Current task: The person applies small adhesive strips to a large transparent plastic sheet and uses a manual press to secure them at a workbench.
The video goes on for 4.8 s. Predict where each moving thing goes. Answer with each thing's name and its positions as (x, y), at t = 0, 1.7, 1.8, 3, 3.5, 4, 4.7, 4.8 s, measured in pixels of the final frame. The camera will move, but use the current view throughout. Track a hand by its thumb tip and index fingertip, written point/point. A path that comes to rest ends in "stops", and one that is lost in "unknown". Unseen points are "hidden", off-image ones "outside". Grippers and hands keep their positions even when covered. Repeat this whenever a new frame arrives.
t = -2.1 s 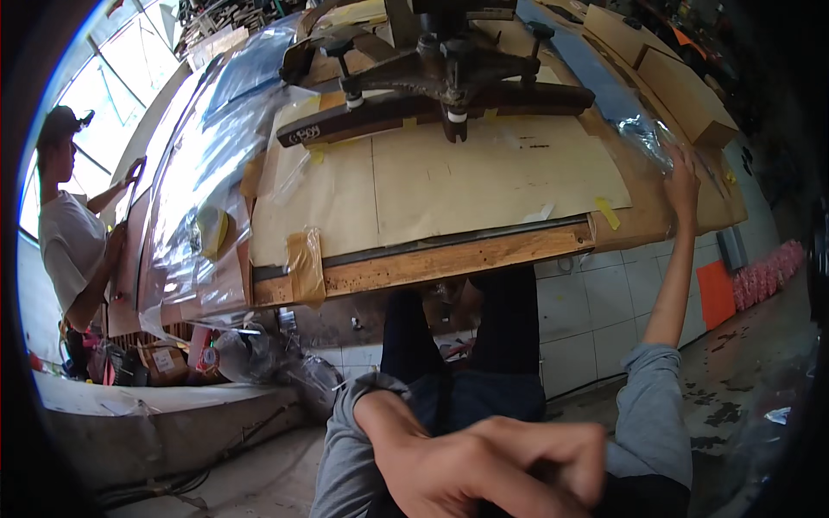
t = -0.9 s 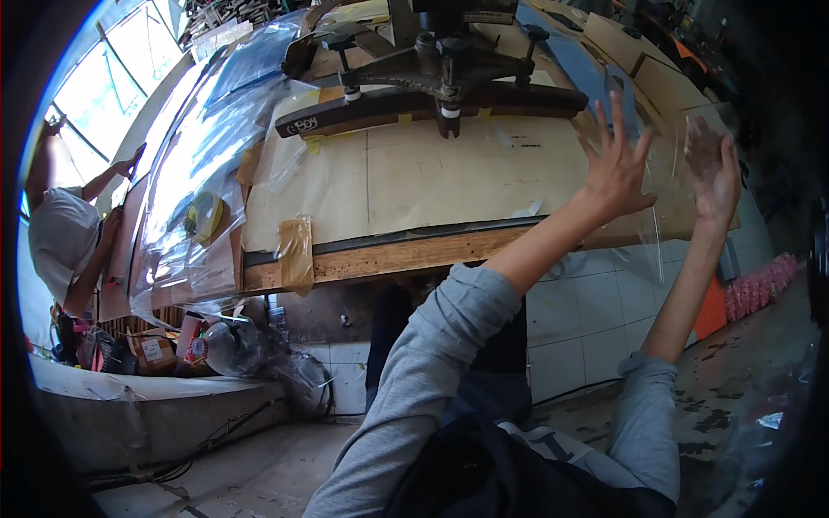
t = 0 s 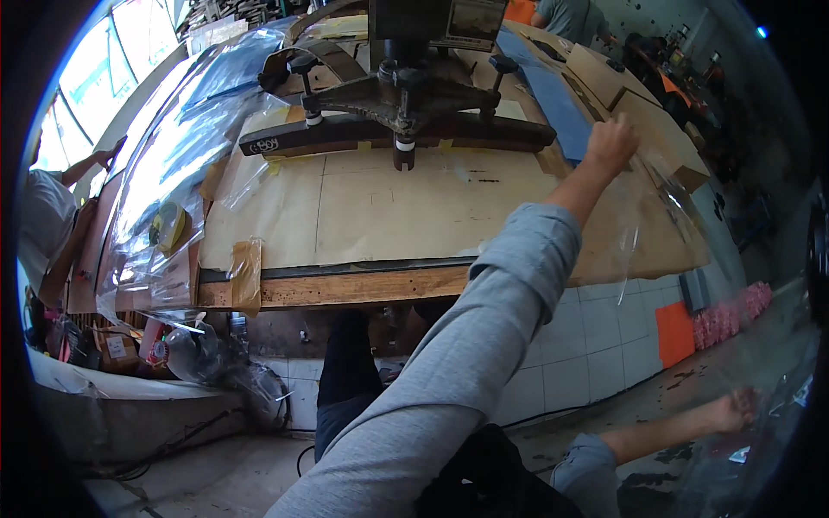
long transparent plastic sheet: (648, 227) (503, 330) (485, 338) (412, 319) (412, 290) (421, 292) (411, 294) (411, 294)
left hand: (620, 143)/(625, 136) (517, 307)/(500, 298) (455, 328)/(461, 329) (392, 252)/(396, 226) (389, 244)/(391, 219) (399, 245)/(399, 218) (393, 243)/(392, 216) (393, 243)/(391, 216)
right hand: (748, 422)/(754, 409) (519, 380)/(517, 323) (509, 375)/(513, 302) (428, 396)/(423, 380) (472, 349)/(469, 326) (650, 372)/(625, 319) (520, 378)/(503, 348) (522, 380)/(505, 350)

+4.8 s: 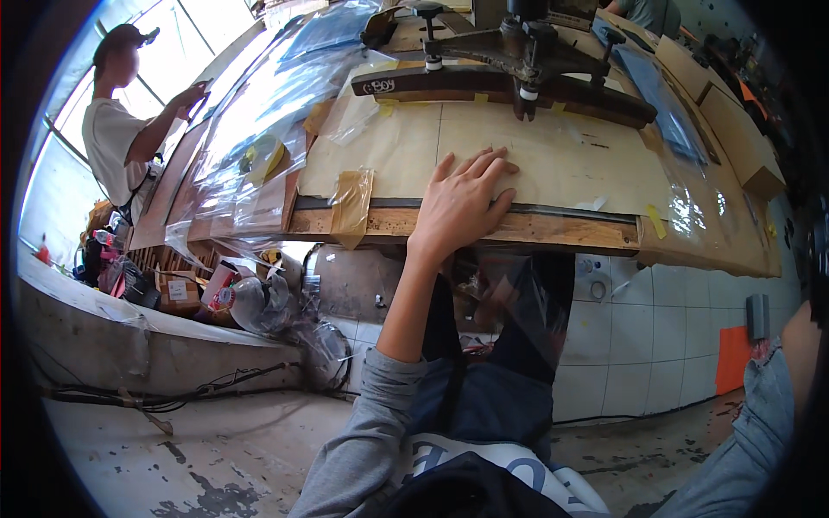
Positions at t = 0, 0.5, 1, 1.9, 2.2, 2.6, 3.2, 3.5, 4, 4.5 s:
long transparent plastic sheet: (521, 246) (514, 242) (533, 225) (529, 207) (526, 212) stops
left hand: (509, 191)/(508, 166) (506, 194)/(506, 168) (519, 186)/(512, 154) (500, 150)/(503, 128) unknown
right hand: (630, 340)/(617, 307) (669, 223)/(663, 180) (542, 187)/(553, 160) (538, 145)/(547, 129) (534, 163)/(542, 156) (536, 171)/(544, 154) stops

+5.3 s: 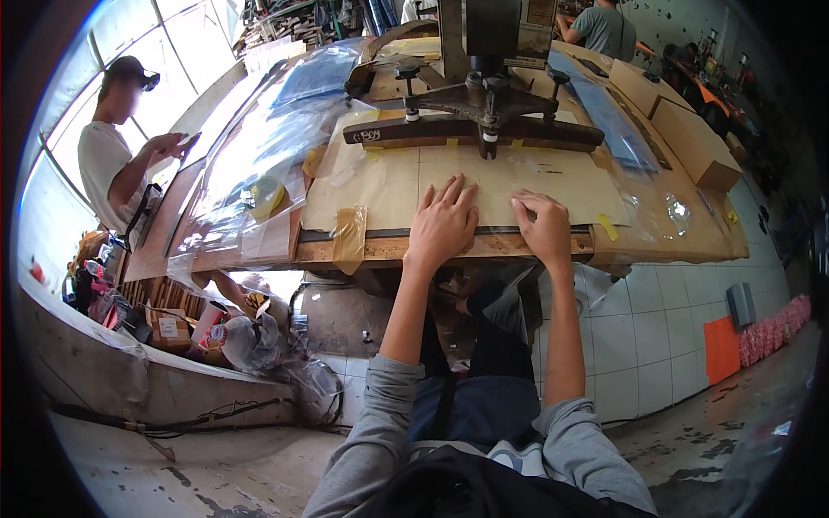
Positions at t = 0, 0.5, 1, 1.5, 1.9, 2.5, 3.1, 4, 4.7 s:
long transparent plastic sheet: (500, 240) (500, 242) (500, 243) (500, 243) (502, 246) (501, 247) (502, 263) (507, 269) (513, 287)
left hand: (473, 210)/(470, 185) (471, 210)/(472, 187) (472, 210)/(472, 190) (471, 210)/(472, 191) (479, 210)/(472, 189) (478, 207)/(473, 189) (466, 284)/(470, 274) (459, 298)/(460, 290) (458, 309)/(456, 303)
right hand: (516, 202)/(516, 199) (518, 201)/(518, 202) (520, 200)/(519, 202) (520, 200)/(519, 203) (520, 199)/(520, 201) (521, 198)/(521, 198) (511, 205)/(517, 188) (510, 187)/(511, 192) (515, 215)/(505, 220)

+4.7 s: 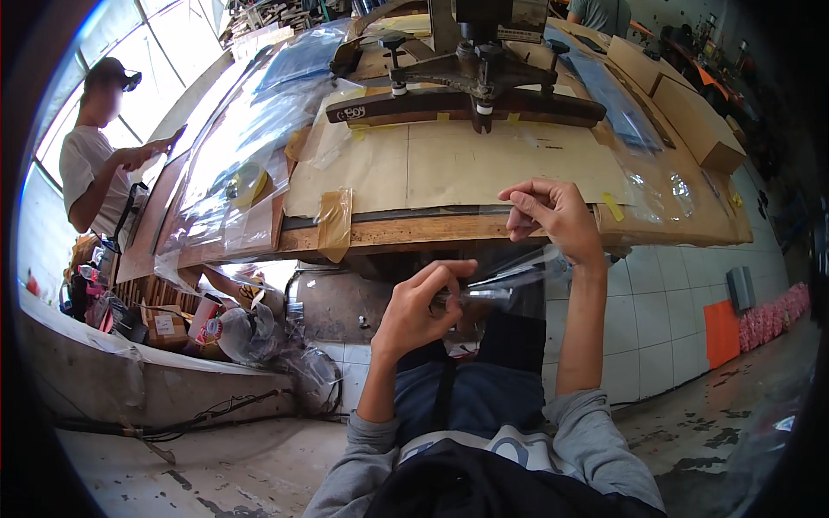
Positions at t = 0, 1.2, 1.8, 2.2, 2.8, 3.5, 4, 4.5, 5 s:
long transparent plastic sheet: (512, 272) (359, 358) (561, 316) (554, 298) (517, 294) (512, 256) (493, 222) (503, 187) (501, 186)
left hand: (453, 297)/(451, 290) (217, 336)/(202, 333) (508, 375)/(529, 334) (480, 427)/(486, 419) (504, 362)/(487, 296) (509, 325)/(492, 262) (464, 217)/(450, 195) (468, 126)/(464, 127) (466, 124)/(458, 125)
right hand: (512, 194)/(501, 200) (633, 233)/(639, 207) (510, 358)/(480, 341) (577, 101)/(546, 91) (494, 229)/(515, 196) (479, 197)/(496, 165) (522, 209)/(539, 182) (546, 208)/(558, 200) (545, 206)/(556, 200)

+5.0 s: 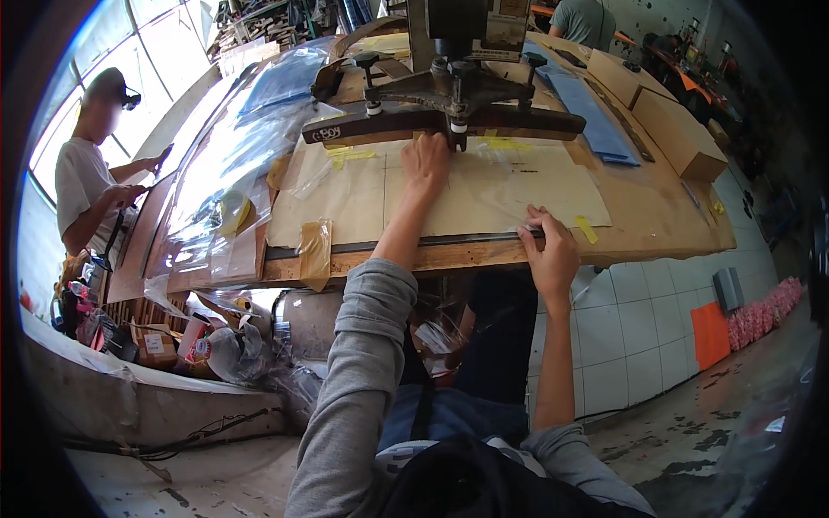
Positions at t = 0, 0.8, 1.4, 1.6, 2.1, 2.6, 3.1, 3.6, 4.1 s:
long transparent plastic sheet: (479, 210) (481, 211) (496, 216) (494, 209) (469, 194) (459, 191) (457, 195) (485, 215) (483, 225)
left hand: (445, 148)/(437, 149) (450, 168)/(449, 158) (474, 209)/(469, 186) (481, 269)/(491, 219) (470, 260)/(493, 222) (471, 261)/(493, 224) (479, 268)/(491, 216) (474, 201)/(456, 163) (477, 201)/(459, 164)
right hand: (522, 229)/(533, 223) (521, 229)/(533, 222) (523, 232)/(531, 223) (515, 216)/(515, 212) (475, 153)/(461, 142) (460, 154)/(456, 147) (466, 149)/(454, 140) stops

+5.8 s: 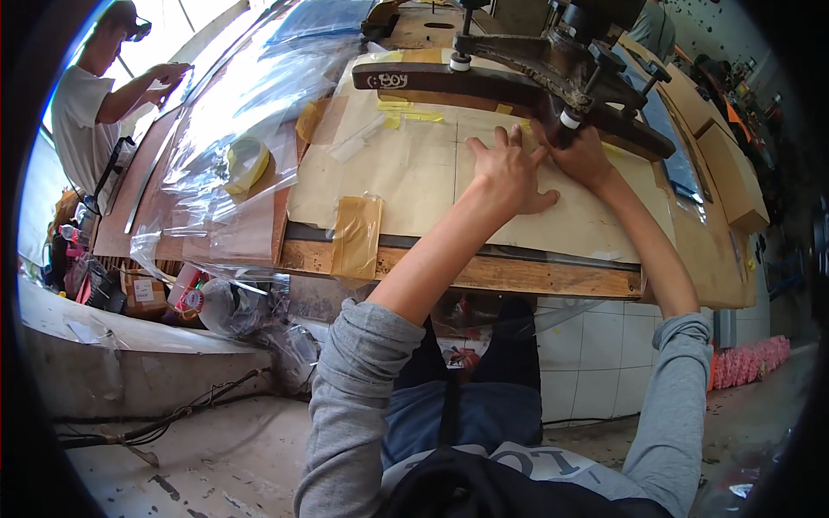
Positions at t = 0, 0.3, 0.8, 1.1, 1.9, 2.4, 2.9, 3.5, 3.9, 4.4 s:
long transparent plastic sheet: (544, 233) (545, 234) (540, 231) (539, 230) (541, 183) (520, 192) (523, 196) (508, 243) (455, 322) (468, 350)
small yellow adhesive strip: hidden hidden hidden hidden (627, 195) (669, 234) (695, 288) stops
left hand: (550, 199)/(540, 145) (552, 197)/(539, 142) (555, 195)/(542, 138) (555, 195)/(543, 135) (526, 229)/(540, 202) (517, 240)/(531, 221) (513, 240)/(527, 219) (497, 276)/(498, 272) (454, 300)/(436, 298) (444, 335)/(471, 335)
right hand: (545, 138)/(531, 124) (545, 138)/(533, 122) (548, 139)/(535, 122) (548, 140)/(539, 126) (638, 202)/(630, 203) (676, 244)/(674, 231) (699, 300)/(700, 289) (699, 303)/(703, 294) (699, 294)/(703, 285) (700, 294)/(702, 277)

